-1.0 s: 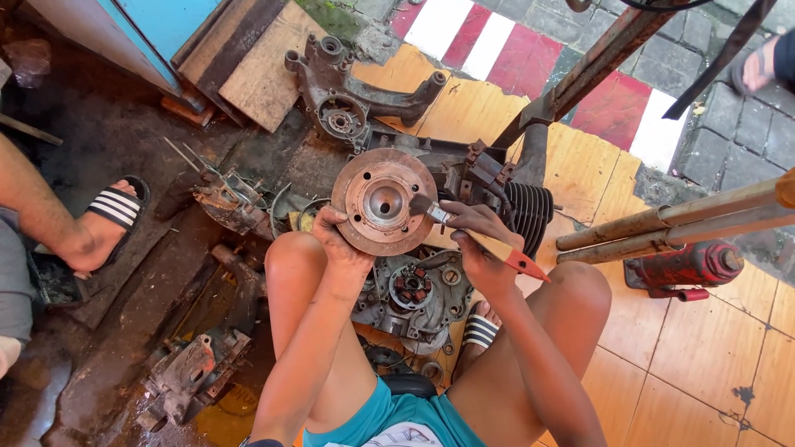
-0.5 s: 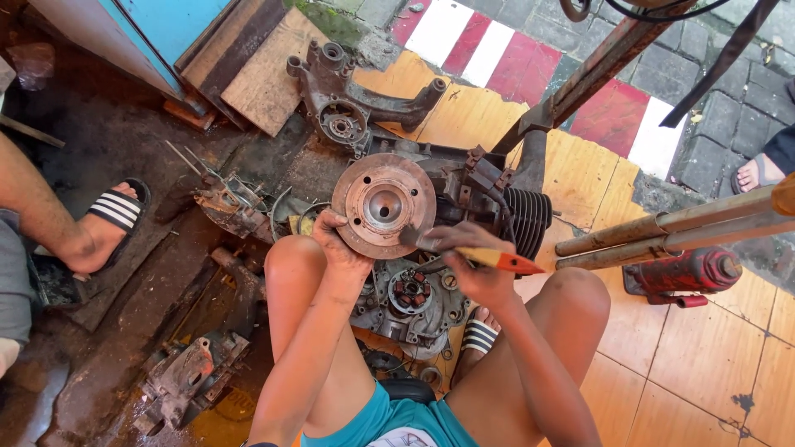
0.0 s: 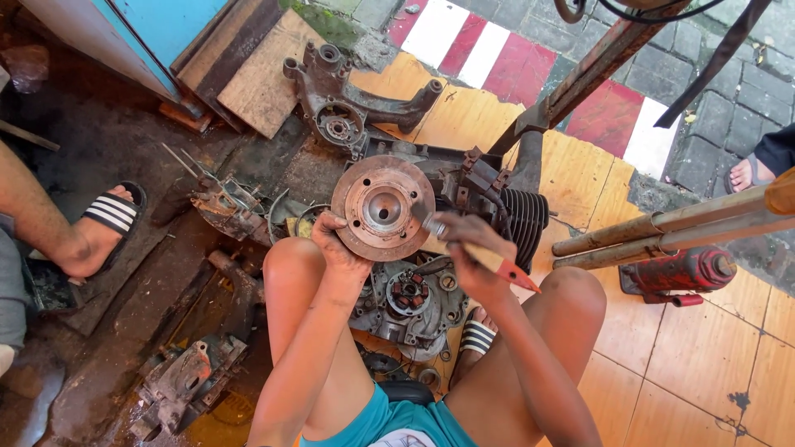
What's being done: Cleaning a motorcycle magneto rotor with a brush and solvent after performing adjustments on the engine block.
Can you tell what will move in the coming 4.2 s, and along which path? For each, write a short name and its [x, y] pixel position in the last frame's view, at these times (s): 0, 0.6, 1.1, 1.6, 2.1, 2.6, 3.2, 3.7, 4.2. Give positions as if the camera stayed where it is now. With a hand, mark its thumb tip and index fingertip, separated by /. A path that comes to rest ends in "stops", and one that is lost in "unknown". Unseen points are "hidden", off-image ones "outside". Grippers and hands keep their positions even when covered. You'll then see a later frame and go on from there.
round rusty magneto rotor: [383, 209] [396, 216] [411, 229] [420, 235] [409, 226] [411, 229] [406, 225] [401, 221] [393, 217]
paintbrush with red-tipped wooden handle: [479, 252] [472, 244] [465, 251] [472, 246] [479, 258] [449, 282] [465, 274] [457, 276] [472, 270]
left hand: [336, 225]/[350, 196] [352, 227]/[364, 210] [371, 232]/[375, 222] [400, 237]/[408, 195] [371, 237]/[385, 201] [383, 241]/[387, 182] [372, 242]/[374, 179] [365, 233]/[372, 195] [347, 238]/[356, 218]
right hand: [445, 246]/[440, 243] [449, 237]/[440, 233] [443, 244]/[435, 237] [444, 234]/[438, 230] [439, 246]/[438, 243] [419, 274]/[414, 274] [430, 271]/[430, 267] [424, 270]/[422, 272] [440, 258]/[439, 256]

